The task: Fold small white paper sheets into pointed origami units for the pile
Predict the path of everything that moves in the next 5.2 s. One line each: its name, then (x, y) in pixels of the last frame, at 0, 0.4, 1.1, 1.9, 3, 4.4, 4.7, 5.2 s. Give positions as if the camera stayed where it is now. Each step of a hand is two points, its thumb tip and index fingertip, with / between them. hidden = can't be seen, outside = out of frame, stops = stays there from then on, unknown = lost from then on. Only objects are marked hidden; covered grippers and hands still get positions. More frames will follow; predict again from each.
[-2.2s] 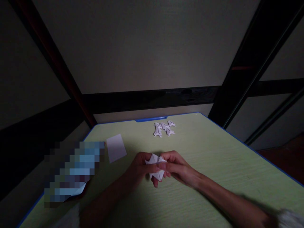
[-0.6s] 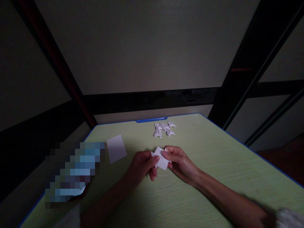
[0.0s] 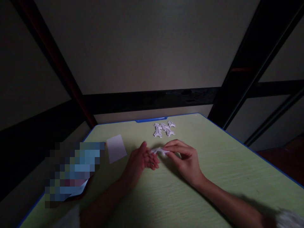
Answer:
white folded origami paper: (159, 151) (156, 154) (154, 156) (156, 152) (156, 151) (155, 149) (157, 151) (157, 152)
left hand: (148, 141)/(155, 155) (155, 150)/(151, 146) (155, 154)/(148, 141) (155, 155)/(143, 138) (156, 156)/(149, 142) (158, 155)/(149, 141) (159, 157)/(151, 142) (160, 158)/(153, 144)
right hand: (166, 151)/(162, 150) (166, 156)/(156, 155) (157, 165)/(156, 166) (158, 159)/(158, 158) (158, 156)/(160, 158) (159, 150)/(164, 151) (158, 153)/(163, 161) (159, 154)/(162, 161)

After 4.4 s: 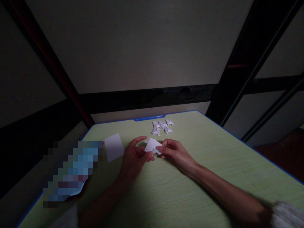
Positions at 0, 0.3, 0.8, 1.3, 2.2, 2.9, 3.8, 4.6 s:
left hand: (156, 152)/(147, 139) (157, 154)/(149, 140) (158, 155)/(151, 142) (156, 153)/(153, 141) (159, 158)/(152, 140) (155, 153)/(145, 136) (157, 154)/(146, 138) (157, 155)/(147, 140)
right hand: (157, 147)/(162, 149) (156, 150)/(162, 158) (157, 152)/(160, 158) (158, 153)/(158, 159) (158, 158)/(157, 160) (156, 153)/(159, 156) (156, 154)/(156, 153) (156, 154)/(157, 153)

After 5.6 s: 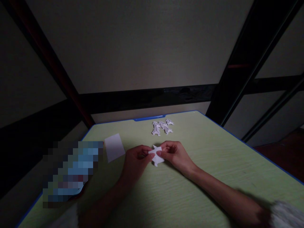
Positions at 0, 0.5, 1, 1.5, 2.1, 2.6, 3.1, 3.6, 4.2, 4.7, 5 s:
left hand: (155, 155)/(153, 153) (154, 154)/(154, 151) (153, 154)/(155, 161) (153, 155)/(157, 162) (153, 156)/(159, 160) (153, 156)/(156, 162) (152, 154)/(154, 156) (152, 155)/(158, 157) (152, 157)/(160, 159) (153, 159)/(161, 162) (152, 150)/(156, 156)
right hand: (155, 156)/(159, 153) (156, 152)/(160, 154) (159, 149)/(159, 154) (157, 152)/(158, 153) (158, 150)/(158, 150) (157, 152)/(159, 150) (156, 154)/(158, 152) (159, 149)/(158, 150) (156, 152)/(159, 152) stops

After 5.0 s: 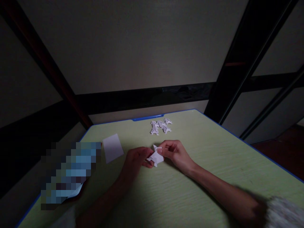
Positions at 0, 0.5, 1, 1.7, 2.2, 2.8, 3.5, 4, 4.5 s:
white folded origami paper: (156, 156) (157, 158) (158, 159) (157, 155) (158, 158) (160, 160) (159, 160) (160, 160) (159, 163)
left hand: (151, 150)/(155, 156) (158, 153)/(156, 166) (158, 158)/(156, 167) (157, 157)/(156, 165) (159, 161)/(157, 169) (159, 161)/(157, 171) (159, 161)/(157, 170) (159, 162)/(158, 171) (159, 159)/(158, 169)
right hand: (156, 152)/(159, 154) (155, 153)/(158, 155) (154, 154)/(158, 156) (154, 161)/(158, 152) (153, 161)/(158, 156) (157, 151)/(161, 157) (156, 158)/(159, 159) stops

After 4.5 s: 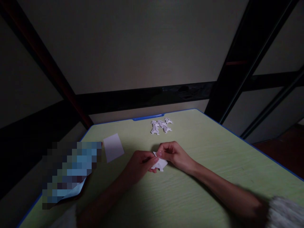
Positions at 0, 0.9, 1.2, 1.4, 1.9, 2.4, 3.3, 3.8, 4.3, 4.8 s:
white folded origami paper: (160, 162) (160, 157) (157, 154) (157, 150) (155, 155) (154, 150) (154, 153) stops
left hand: (160, 158)/(158, 168) (157, 155)/(153, 168) (154, 154)/(150, 168) (154, 150)/(153, 159) (154, 152)/(151, 160) (156, 153)/(151, 156) (154, 149)/(153, 155) (156, 151)/(155, 155) (153, 149)/(154, 154) (153, 149)/(154, 153)
right hand: (155, 156)/(160, 158) (156, 148)/(162, 153) (156, 149)/(159, 152) (155, 157)/(159, 147) (153, 161)/(156, 150) (155, 152)/(161, 143) (154, 154)/(159, 151) (154, 154)/(158, 150) (156, 153)/(155, 149) (156, 153)/(154, 149)

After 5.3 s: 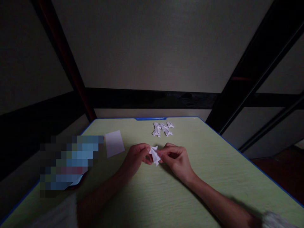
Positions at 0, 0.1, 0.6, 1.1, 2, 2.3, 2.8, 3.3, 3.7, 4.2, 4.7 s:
white folded origami paper: (155, 155) (155, 155) (155, 155) (153, 155) (151, 155) (155, 159) (154, 161) (154, 161) (155, 158) (154, 158) (152, 160)
left hand: (153, 148)/(154, 154) (153, 148)/(154, 154) (153, 148)/(154, 155) (151, 144)/(152, 154) (151, 147)/(150, 156) (153, 150)/(150, 159) (154, 152)/(150, 161) (154, 152)/(151, 161) (158, 154)/(156, 156) (156, 154)/(154, 158) (154, 152)/(152, 158)
right hand: (157, 155)/(157, 155) (157, 154)/(157, 155) (158, 155)/(155, 157) (159, 155)/(154, 157) (155, 158)/(153, 159) (157, 154)/(158, 155) (156, 162)/(156, 160) (155, 165)/(156, 160) (154, 161)/(156, 159) (153, 163)/(157, 162) (152, 163)/(156, 159)

